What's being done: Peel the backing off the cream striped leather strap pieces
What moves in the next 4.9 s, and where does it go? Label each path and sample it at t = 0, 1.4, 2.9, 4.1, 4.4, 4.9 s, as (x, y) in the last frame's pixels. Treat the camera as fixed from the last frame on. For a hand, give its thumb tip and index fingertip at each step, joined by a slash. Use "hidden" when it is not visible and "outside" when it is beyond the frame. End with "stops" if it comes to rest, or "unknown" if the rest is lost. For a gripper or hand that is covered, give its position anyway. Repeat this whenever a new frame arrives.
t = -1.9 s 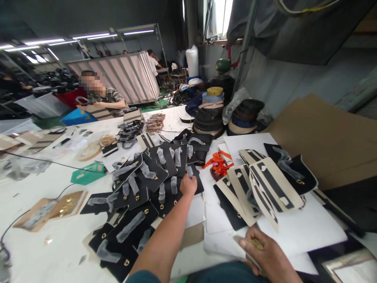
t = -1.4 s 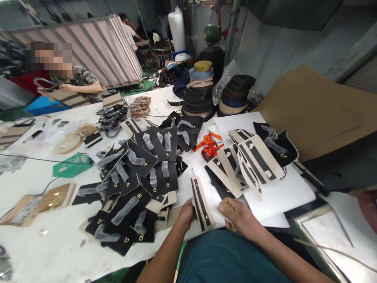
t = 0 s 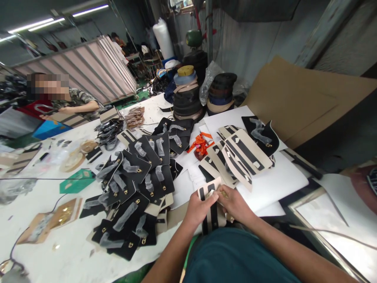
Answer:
pale adhesive tape strip: (217, 191) (218, 198) (212, 217) outside outside hidden
cream and black striped leather panel: (211, 206) (198, 200) (198, 162) (255, 159) stops
left hand: (217, 194)/(215, 189) (198, 205)/(193, 205) (205, 177)/(205, 177) outside outside unknown
right hand: (215, 192)/(220, 200) (217, 199)/(222, 207) (210, 215)/(223, 219) outside outside unknown

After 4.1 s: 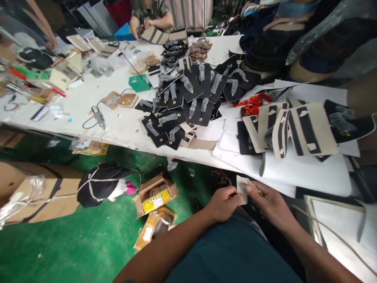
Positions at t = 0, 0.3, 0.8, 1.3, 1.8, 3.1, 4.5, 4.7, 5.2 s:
pale adhesive tape strip: (242, 189) (203, 203) (179, 234) (190, 235) (175, 237) outside (221, 151) (254, 126) (245, 118)
left hand: (244, 198)/(245, 201) (200, 212)/(206, 213) (173, 247)/(185, 249) (190, 233)/(201, 210) (176, 229)/(189, 200) outside (229, 160)/(227, 164) (230, 144)/(229, 143) (178, 121)/(172, 110)
right hand: (246, 188)/(242, 192) (223, 219)/(221, 201) (210, 245)/(204, 213) (206, 238)/(205, 233) (178, 256)/(180, 263) (153, 205)/(164, 213) (225, 148)/(216, 151) (259, 116)/(247, 130) (245, 109)/(243, 124)

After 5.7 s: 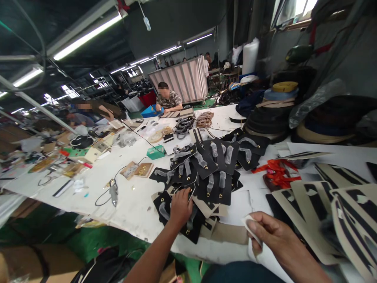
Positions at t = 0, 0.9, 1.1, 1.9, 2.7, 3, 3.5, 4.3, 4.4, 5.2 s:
pale adhesive tape strip: (252, 230) (278, 222) (284, 223) (284, 231) (276, 232) (281, 230) (276, 233) (268, 236) (260, 235) (251, 223)
cream and black striped leather panel: (183, 193) (259, 238) (260, 236) (253, 217) (258, 208) (265, 199) (276, 189) (360, 226) stops
left hand: (189, 198)/(190, 189) (281, 225)/(276, 215) (281, 221)/(277, 216) (259, 207)/(253, 201) (264, 220)/(263, 218) (283, 227)/(278, 220) (292, 205)/(289, 201) (209, 221)/(207, 213) (200, 219)/(198, 211) (173, 199)/(162, 199)
right hand: (248, 220)/(248, 234) (278, 218)/(286, 235) (288, 227)/(297, 247) (283, 230)/(283, 241) (275, 229)/(288, 248) (278, 226)/(292, 245) (279, 244)/(292, 256) (265, 234)/(270, 247) (256, 233)/(267, 250) (256, 227)/(260, 237)

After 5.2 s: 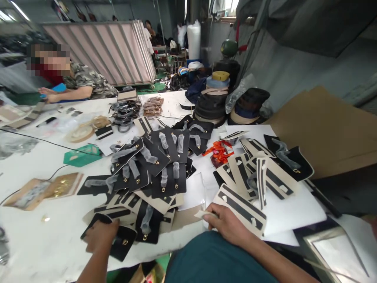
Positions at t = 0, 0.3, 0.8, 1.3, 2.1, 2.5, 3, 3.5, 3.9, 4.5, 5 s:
pale adhesive tape strip: (201, 215) (203, 217) (205, 217) (206, 213) (218, 196) (201, 235) (217, 209) (216, 214) (219, 210) (236, 210) (237, 219)
cream and black striped leather panel: (111, 237) (110, 248) (109, 252) (195, 239) (216, 218) (200, 201) (197, 200) (195, 200) (204, 181) (224, 180) (210, 173)
left hand: (118, 216)/(100, 224) (115, 224)/(100, 229) (100, 247)/(98, 245) (187, 224)/(189, 203) (217, 197)/(216, 194) (200, 183)/(198, 184) (195, 209)/(187, 196) (203, 211)/(203, 212) (216, 204)/(215, 202) (229, 199)/(227, 201) (226, 197)/(221, 189)
right hand: (206, 216)/(209, 224) (205, 221)/(203, 219) (204, 219)/(209, 227) (207, 213)/(214, 220) (219, 199)/(221, 207) (205, 232)/(208, 239) (215, 209)/(220, 219) (217, 212)/(221, 221) (220, 208)/(225, 219) (235, 220)/(239, 231) (240, 231)/(239, 237)

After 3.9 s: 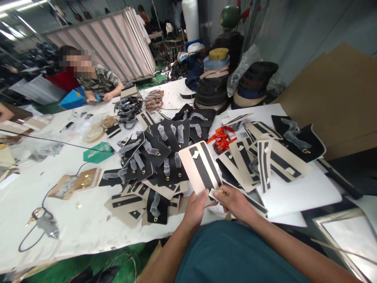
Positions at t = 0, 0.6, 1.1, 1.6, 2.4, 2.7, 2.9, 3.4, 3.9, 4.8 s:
pale adhesive tape strip: (214, 194) (229, 193) (231, 201) (212, 213) (198, 194) (192, 197) (195, 197) (202, 189) (210, 193) (225, 192)
cream and black striped leather panel: (200, 167) (221, 166) (208, 158) stops
cream and black striped leather panel: (178, 166) (178, 166) (178, 166) (178, 166) (175, 181) (191, 186) (201, 180) (212, 178) (200, 186) (201, 196)
left hand: (209, 189)/(211, 187) (225, 184)/(224, 186) (224, 182)/(219, 175) (173, 185)/(167, 175) (167, 181)/(166, 175) (170, 192)/(182, 180) (191, 200)/(193, 183) unknown
right hand: (215, 192)/(220, 202) (227, 202)/(232, 212) (232, 212)/(232, 218) (211, 204)/(215, 216) (197, 194)/(202, 203) (190, 195)/(195, 202) (192, 194)/(200, 201) (201, 191)/(208, 200) (208, 192)/(209, 197) (224, 189)/(229, 198)

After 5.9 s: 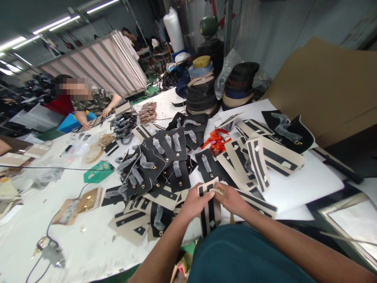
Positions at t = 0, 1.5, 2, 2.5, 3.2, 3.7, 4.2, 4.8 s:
pale adhesive tape strip: (214, 190) (211, 194) (194, 190) (200, 187) (207, 177) (213, 193) (217, 193) (219, 202)
cream and black striped leather panel: (209, 206) (210, 173) stops
cream and black striped leather panel: (178, 174) (180, 172) (191, 204) (200, 198) (210, 199) (207, 193) (208, 197) (208, 201)
left hand: (211, 192)/(211, 190) (173, 174)/(177, 173) (188, 192)/(192, 195) unknown
right hand: (213, 191)/(216, 196) (210, 191)/(214, 200) (192, 189)/(200, 196) (195, 186)/(203, 193) (206, 179)/(212, 188) (213, 199)/(216, 207) (217, 194)/(225, 202) (219, 204)/(226, 210)

